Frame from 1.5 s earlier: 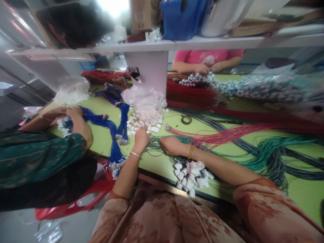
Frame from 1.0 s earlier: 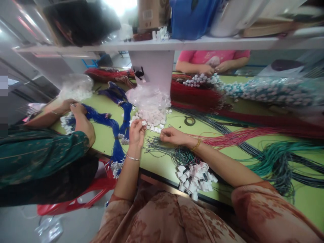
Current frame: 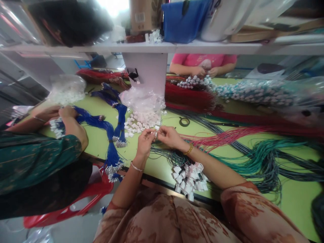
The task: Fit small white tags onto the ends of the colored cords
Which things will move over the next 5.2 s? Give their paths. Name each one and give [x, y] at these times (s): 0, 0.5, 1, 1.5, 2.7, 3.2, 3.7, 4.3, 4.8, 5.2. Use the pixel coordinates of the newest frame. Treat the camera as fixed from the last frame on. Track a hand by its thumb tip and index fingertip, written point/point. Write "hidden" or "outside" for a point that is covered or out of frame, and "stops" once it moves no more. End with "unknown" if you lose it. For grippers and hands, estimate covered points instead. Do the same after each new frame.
small white plastic tag: [155, 134] [152, 138] [154, 137] [156, 136] [160, 137] [160, 138] [162, 138] [169, 140] [169, 137] [166, 136]
left hand: [155, 133]/[154, 131] [151, 136]/[151, 135] [154, 135]/[154, 134] [156, 134]/[156, 134] [160, 135]/[160, 134] [161, 136]/[161, 135] [162, 136]/[162, 134] [171, 139]/[171, 138] [170, 136]/[170, 135] [167, 134]/[166, 134]
right hand: [158, 135]/[160, 137] [159, 136]/[161, 138] [162, 135]/[162, 136] [165, 139]/[164, 139] [163, 137]/[164, 139] [164, 140]/[166, 142] [167, 137]/[167, 139] [173, 130]/[173, 132] [175, 128]/[175, 129] [173, 135]/[173, 136]

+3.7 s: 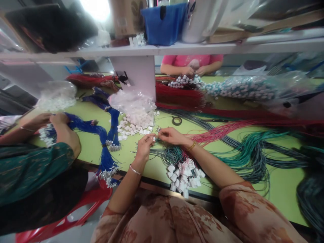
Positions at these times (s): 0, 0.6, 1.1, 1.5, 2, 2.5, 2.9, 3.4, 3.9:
small white plastic tag: [154, 139] [161, 140] [162, 138] [159, 137] [162, 138] [163, 135] hidden hidden hidden
left hand: [155, 137]/[155, 136] [162, 139]/[163, 138] [163, 137]/[162, 135] [159, 135]/[158, 135] [161, 135]/[161, 136] [166, 139]/[167, 137] [179, 160]/[181, 153] [143, 135]/[143, 133] [128, 125]/[127, 126]
right hand: [159, 138]/[160, 140] [165, 131]/[166, 132] [168, 128]/[167, 129] [165, 136]/[165, 137] [165, 139]/[167, 140] [169, 133]/[170, 136] [155, 150]/[156, 152] [153, 151]/[155, 151] [152, 149]/[155, 149]

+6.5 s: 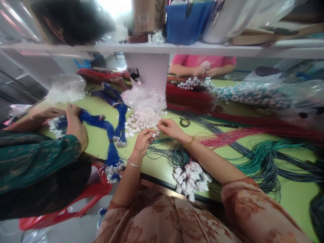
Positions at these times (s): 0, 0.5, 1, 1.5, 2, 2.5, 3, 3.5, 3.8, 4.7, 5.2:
small white plastic tag: [154, 134] [156, 134] [159, 133] [155, 132] [159, 134] [163, 136] [164, 138] [168, 134] stops
left hand: [154, 133]/[154, 133] [155, 132]/[155, 131] [159, 132]/[159, 131] [156, 131]/[157, 130] [160, 132]/[161, 131] [163, 134]/[163, 132] [165, 135]/[166, 134] [169, 131]/[169, 130] stops
right hand: [158, 126]/[159, 129] [163, 134]/[166, 138] [163, 135]/[165, 138] [168, 136]/[170, 138] [167, 138]/[168, 139] [166, 138]/[168, 141] [173, 131]/[173, 133] [175, 127]/[175, 129] [172, 130]/[172, 132] [173, 135]/[174, 137] [173, 134]/[174, 136]

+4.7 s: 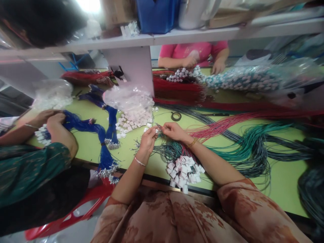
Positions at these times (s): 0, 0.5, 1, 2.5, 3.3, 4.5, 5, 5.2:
left hand: [158, 129]/[158, 128] [157, 129]/[158, 128] [158, 130]/[158, 128] [153, 142]/[155, 137] unknown

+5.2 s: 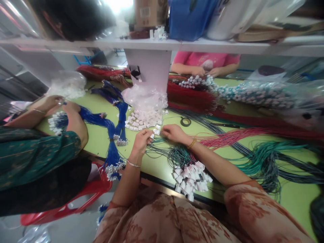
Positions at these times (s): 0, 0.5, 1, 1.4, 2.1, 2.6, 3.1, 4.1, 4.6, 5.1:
small white plastic tag: [152, 136] [154, 134] [156, 133] [159, 135] [163, 138] [166, 133] [165, 133] [171, 136] hidden hidden
left hand: [153, 133]/[152, 134] [153, 131]/[154, 130] [156, 131]/[156, 130] [159, 132]/[159, 132] [165, 136]/[165, 135] [167, 129]/[167, 129] [166, 131]/[167, 130] [172, 135]/[173, 133] [165, 137]/[168, 133] [138, 124]/[136, 123]
right hand: [163, 133]/[164, 135] [159, 129]/[160, 131] [163, 135]/[164, 138] [162, 136]/[164, 140] [174, 131]/[175, 132] [173, 127]/[173, 130] [173, 135]/[173, 136] [175, 135]/[175, 138] [160, 147]/[164, 147] [160, 144]/[161, 144]

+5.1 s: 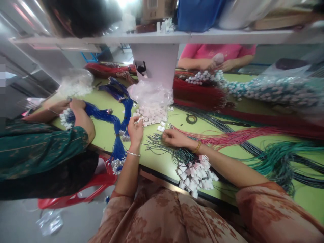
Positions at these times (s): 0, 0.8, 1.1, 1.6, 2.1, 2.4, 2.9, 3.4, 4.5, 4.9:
small white plastic tag: [138, 119] [156, 128] [160, 129] [160, 130] [157, 131] [154, 131] [157, 129] [160, 130] [166, 134] [171, 129]
left hand: [143, 121]/[141, 119] [155, 127]/[155, 126] [160, 130]/[159, 128] [161, 130]/[160, 129] [156, 131]/[157, 129] [153, 131]/[154, 129] [157, 128]/[157, 127] [160, 129]/[159, 128] [167, 133]/[167, 132] [171, 128]/[172, 126]
right hand: [165, 140]/[166, 141] [163, 133]/[164, 133] [164, 133]/[164, 134] [163, 132]/[165, 134] [159, 133]/[162, 135] [161, 134]/[162, 135] [166, 128]/[166, 129] [167, 133]/[168, 134] [177, 127]/[179, 128] [179, 123]/[179, 124]

